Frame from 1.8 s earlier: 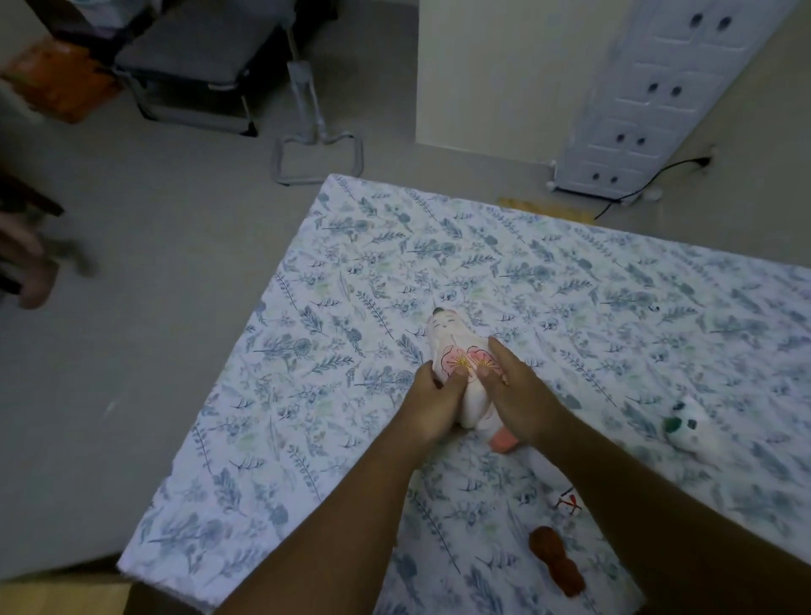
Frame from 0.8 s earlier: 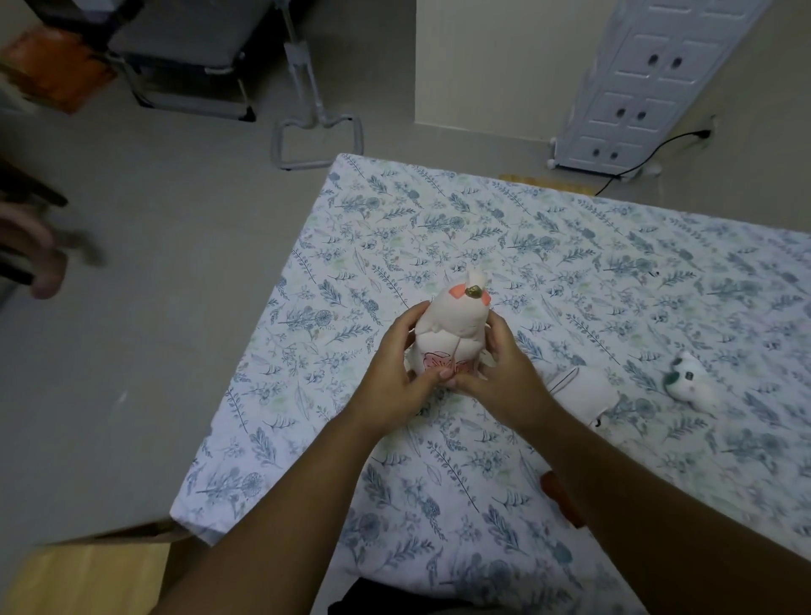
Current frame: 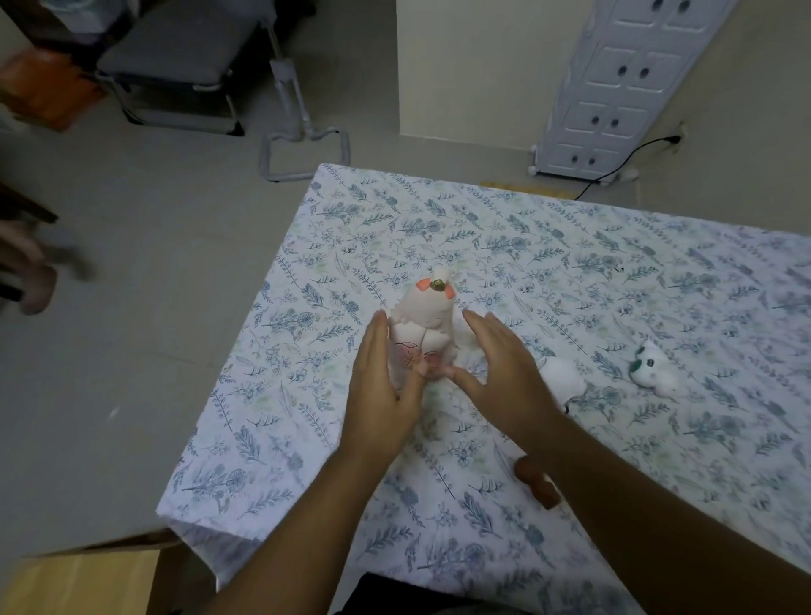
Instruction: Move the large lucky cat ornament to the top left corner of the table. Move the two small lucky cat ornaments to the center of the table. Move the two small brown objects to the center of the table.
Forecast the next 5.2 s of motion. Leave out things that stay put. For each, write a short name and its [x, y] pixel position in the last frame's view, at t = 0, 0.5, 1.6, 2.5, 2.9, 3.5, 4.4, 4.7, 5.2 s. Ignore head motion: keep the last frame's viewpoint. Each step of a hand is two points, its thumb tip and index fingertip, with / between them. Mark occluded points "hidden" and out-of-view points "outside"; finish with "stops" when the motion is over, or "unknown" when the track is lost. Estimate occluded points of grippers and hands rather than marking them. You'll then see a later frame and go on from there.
small white ornament with purple ribbon: [561, 382] [561, 382] [544, 359] [532, 360] stops
tiny white lucky cat ornament: [654, 369] [654, 369] [591, 384] stops
small brown figurine: [536, 482] [536, 482] [536, 482] [536, 482] [536, 482] [538, 463] [538, 471] stops
small brown figurine: [630, 518] [630, 518] [630, 518] [630, 518] [630, 518] [621, 491] [595, 486] [605, 487] [605, 487]
left hand: [425, 361]/[383, 313] [593, 417]/[578, 362] [567, 365]/[530, 327] [544, 397]/[520, 336] [553, 446]/[520, 414] [560, 483]/[554, 455] [542, 486]/[552, 470] [552, 494]/[548, 451] [438, 375]/[396, 324]
right hand: [442, 369]/[460, 315] [631, 405]/[645, 365] [589, 399]/[586, 354] [573, 402]/[590, 355] [624, 470]/[637, 441] [600, 512]/[605, 473] [583, 496]/[583, 476] [587, 500]/[596, 452] [452, 383]/[476, 319]

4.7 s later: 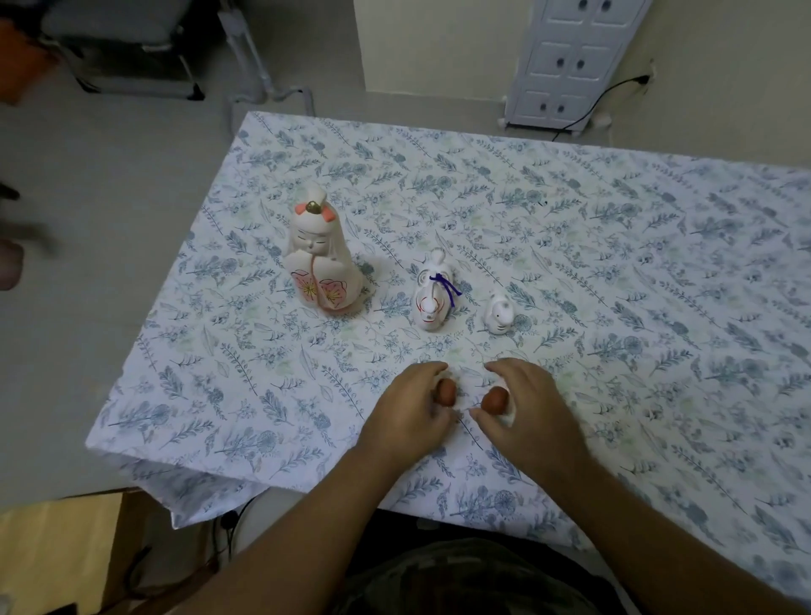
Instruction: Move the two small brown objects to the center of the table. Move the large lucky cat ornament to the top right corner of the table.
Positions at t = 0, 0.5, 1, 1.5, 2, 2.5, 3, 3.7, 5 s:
large white and pink lucky cat ornament: [323, 257] [323, 257] [317, 257] [486, 190] outside outside outside outside outside
left hand: [443, 407]/[444, 370] [318, 295]/[278, 249] [311, 284]/[289, 230] [471, 221]/[459, 138] outside outside outside outside [478, 301]/[455, 245]
right hand: [475, 410]/[487, 368] [337, 304]/[364, 244] [310, 292]/[320, 240] [464, 234]/[505, 148] outside outside outside outside [496, 325]/[509, 280]

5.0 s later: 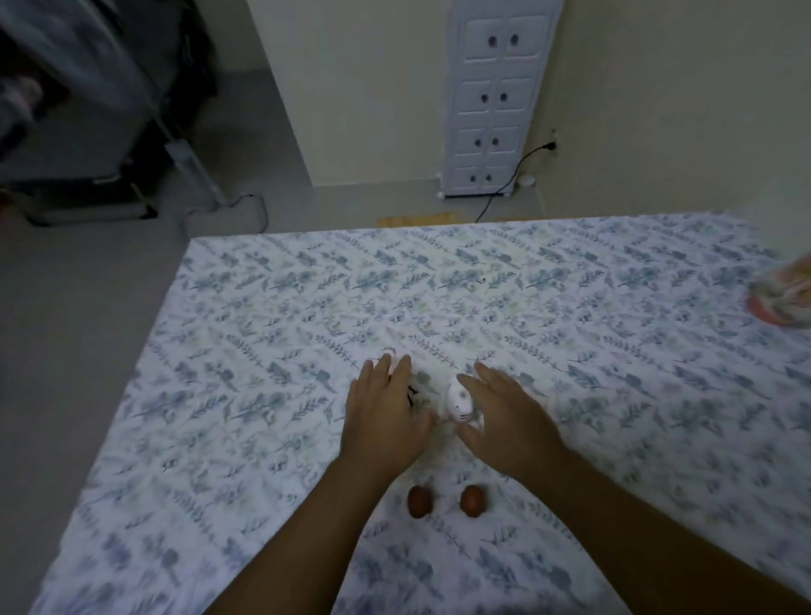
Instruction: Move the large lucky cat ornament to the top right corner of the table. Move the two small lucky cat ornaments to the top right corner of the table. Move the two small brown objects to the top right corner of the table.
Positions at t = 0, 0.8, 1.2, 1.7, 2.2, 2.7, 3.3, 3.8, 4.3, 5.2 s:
small white ornament with purple ribbon: [403, 384] [569, 370] [793, 373] outside outside outside outside stops
tiny white lucky cat ornament: [461, 399] [660, 423] outside outside outside stops
small brown figurine: [419, 501] hidden hidden hidden hidden hidden hidden hidden [458, 491] outside
small brown figurine: [473, 501] [473, 501] [473, 501] [473, 501] [473, 501] [473, 501] [473, 501] [473, 501] [507, 491] outside
left hand: [432, 401]/[399, 347] [586, 391]/[579, 346] [783, 387]/[794, 351] outside outside outside [644, 403]/[613, 350] [470, 498]/[455, 436] [456, 497]/[460, 488] outside
right hand: [455, 420]/[460, 369] [665, 446]/[671, 405] outside outside outside outside [671, 426]/[682, 385] [468, 523]/[471, 463] [495, 502]/[497, 472] outside

